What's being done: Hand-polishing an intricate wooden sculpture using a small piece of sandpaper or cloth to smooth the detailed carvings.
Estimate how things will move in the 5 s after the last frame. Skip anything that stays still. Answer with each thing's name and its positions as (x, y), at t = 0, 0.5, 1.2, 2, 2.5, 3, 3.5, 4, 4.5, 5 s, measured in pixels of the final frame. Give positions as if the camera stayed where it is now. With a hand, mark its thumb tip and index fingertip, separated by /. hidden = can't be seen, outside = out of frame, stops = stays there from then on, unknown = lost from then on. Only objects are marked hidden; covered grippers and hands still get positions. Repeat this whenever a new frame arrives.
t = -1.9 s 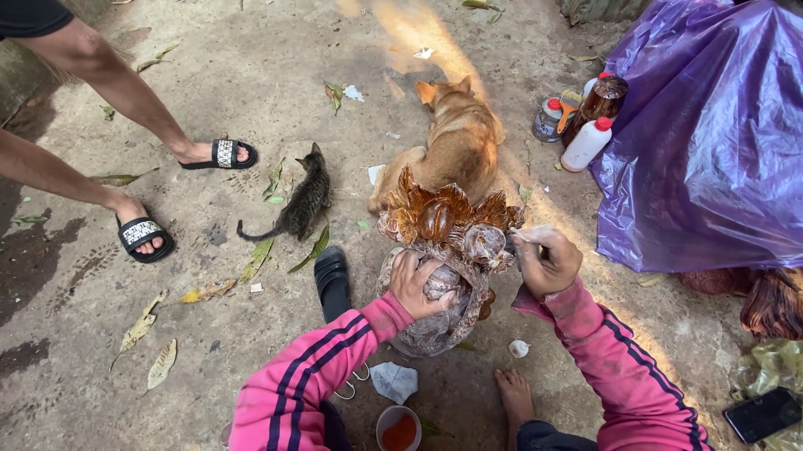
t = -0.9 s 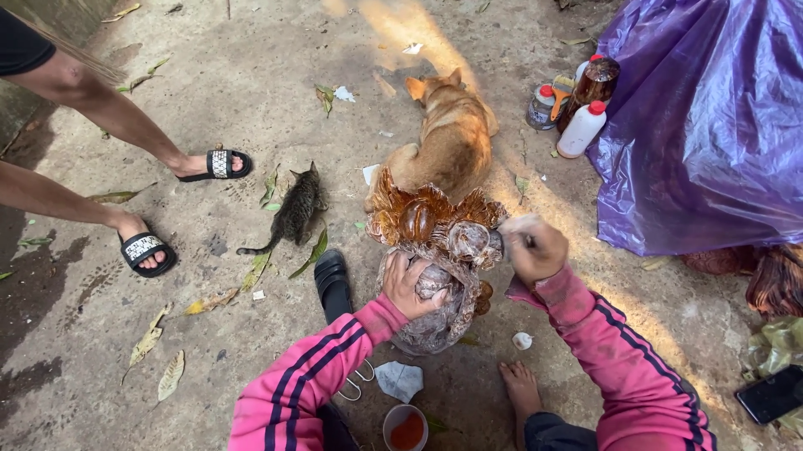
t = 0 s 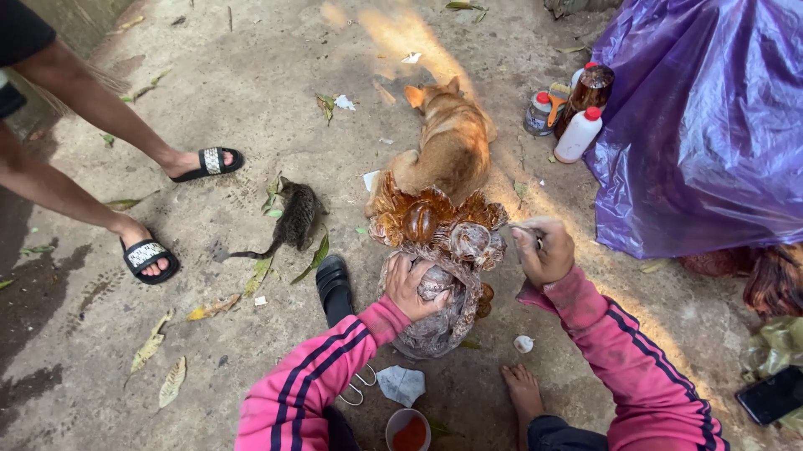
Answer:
small folded piece of sandpaper: (522, 228) (494, 206) (497, 219) (503, 214) (476, 231) (468, 217) (475, 215) (469, 216) (513, 181) (502, 212)
right hand: (516, 228)/(526, 222) (486, 207)/(489, 204) (492, 216)/(490, 217) (495, 213)/(501, 212) (478, 230)/(470, 230) (457, 229)/(467, 231) (470, 219)/(481, 219) (463, 217)/(471, 216) (508, 183)/(509, 182) (495, 213)/(497, 217)

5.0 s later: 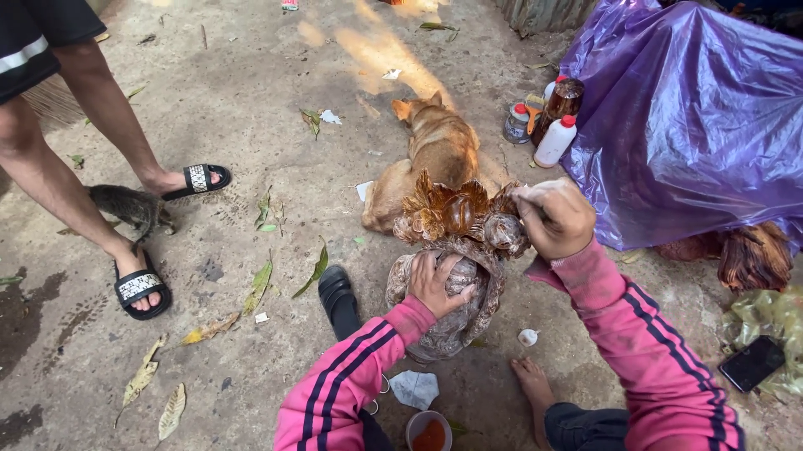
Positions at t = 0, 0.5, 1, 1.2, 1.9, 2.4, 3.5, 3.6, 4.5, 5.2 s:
small folded piece of sandpaper: (524, 192) (519, 191) (512, 201) (515, 189) (498, 202) (513, 201) (504, 203) (522, 203) (536, 206) (531, 214)
right hand: (518, 193)/(520, 197) (515, 190)/(517, 193) (510, 201)/(509, 200) (513, 190)/(509, 190) (499, 201)/(494, 201) (517, 208)/(512, 209) (508, 210)/(500, 209) (524, 211)/(519, 211) (529, 207)/(525, 205) (530, 213)/(526, 213)

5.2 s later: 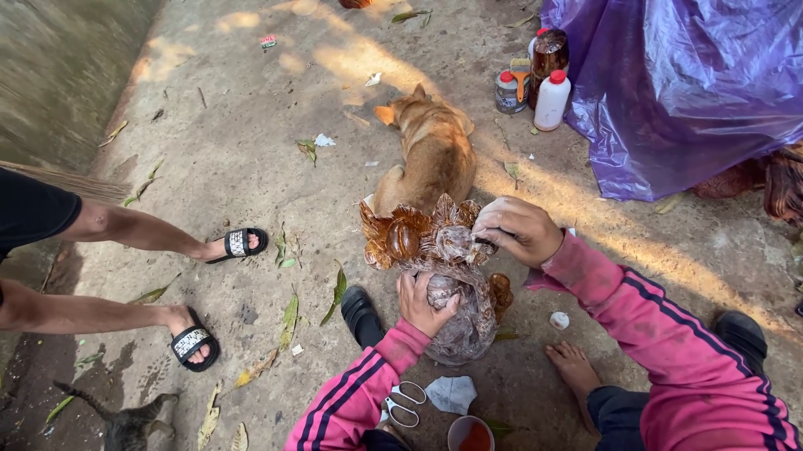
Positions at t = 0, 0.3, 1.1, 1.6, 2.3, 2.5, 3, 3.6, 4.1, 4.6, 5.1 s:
small folded piece of sandpaper: (484, 231) (480, 236) (482, 239) (487, 231) (471, 245) (479, 249) (464, 235) (485, 241) (497, 225) (482, 225) (477, 218)
right hand: (483, 230)/(479, 229) (481, 236)/(471, 236) (482, 244)/(472, 239) (483, 234)/(478, 231) (461, 239)/(458, 235) (472, 247)/(474, 231) (455, 227)/(454, 226) (476, 235)/(474, 234) (488, 225)/(489, 217) (473, 226)/(476, 226) (475, 225)/(474, 222)

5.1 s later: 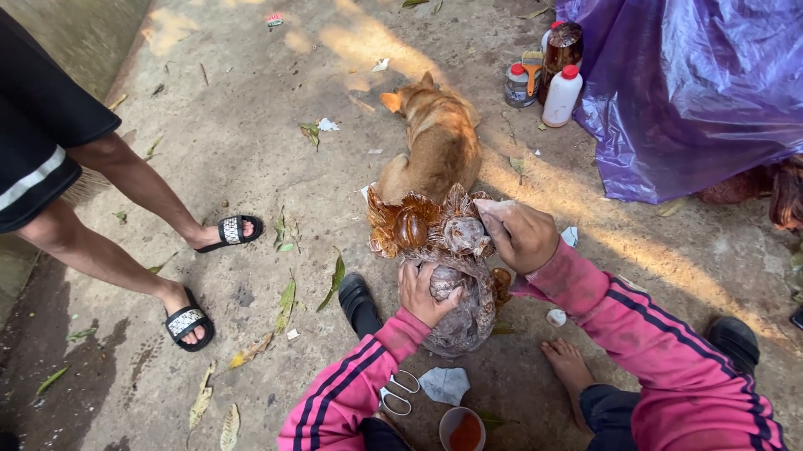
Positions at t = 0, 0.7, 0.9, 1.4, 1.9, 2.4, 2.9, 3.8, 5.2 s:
small folded piece of sandpaper: (491, 208) (480, 187) (483, 196) (492, 209) (491, 215) (494, 200) (503, 211) (509, 229) (505, 240)
right hand: (487, 215)/(487, 212) (479, 192)/(488, 195) (489, 200)/(496, 205) (495, 208)/(496, 207) (494, 220)/(496, 218) (494, 203)/(496, 197) (510, 216)/(513, 213) (509, 217)/(508, 209) (504, 233)/(506, 231)

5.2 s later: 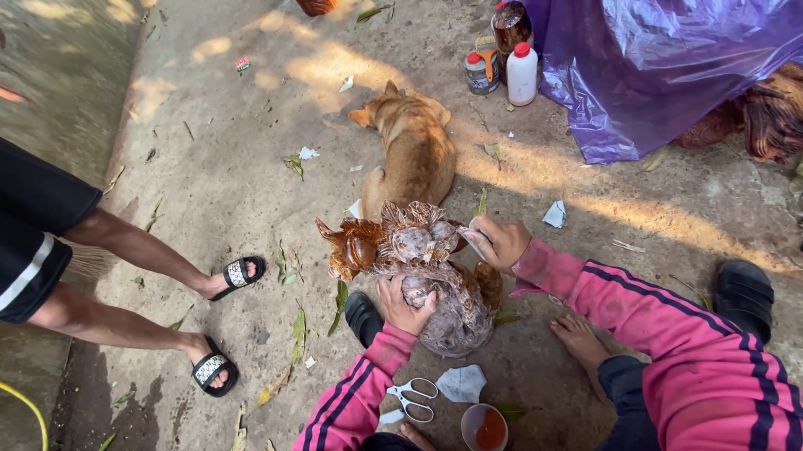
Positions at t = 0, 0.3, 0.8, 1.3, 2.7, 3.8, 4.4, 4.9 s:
small folded piece of sandpaper: (473, 239) (480, 217) (452, 213) (450, 205) (421, 215) (427, 214) (419, 242) (429, 245)
right hand: (470, 233)/(473, 230) (479, 216)/(484, 208) (447, 211)/(448, 203) (444, 208)/(446, 200) (416, 185)/(418, 191) (420, 204)/(426, 199) (423, 249)/(429, 247) (428, 252)/(436, 250)

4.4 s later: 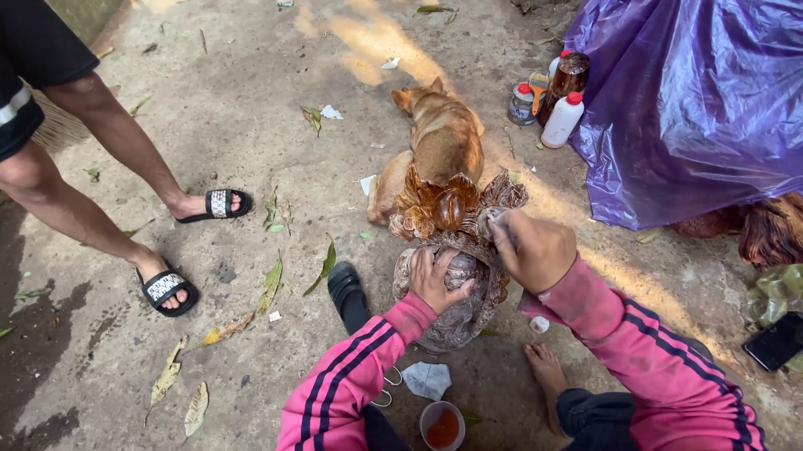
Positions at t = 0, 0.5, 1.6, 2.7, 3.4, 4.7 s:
small folded piece of sandpaper: (494, 220) (506, 226) (513, 238) (500, 209) hidden (531, 317)
left hand: (472, 280)/(456, 250) (475, 280)/(460, 250) (474, 281)/(460, 250) (476, 282)/(461, 250) (478, 281)/(463, 248) (504, 266)/(502, 245)
right hand: (497, 228)/(504, 228) (503, 232)/(512, 233) (508, 244)/(516, 237) (495, 205)/(508, 209) (498, 250)/(505, 261) (534, 328)/(523, 307)

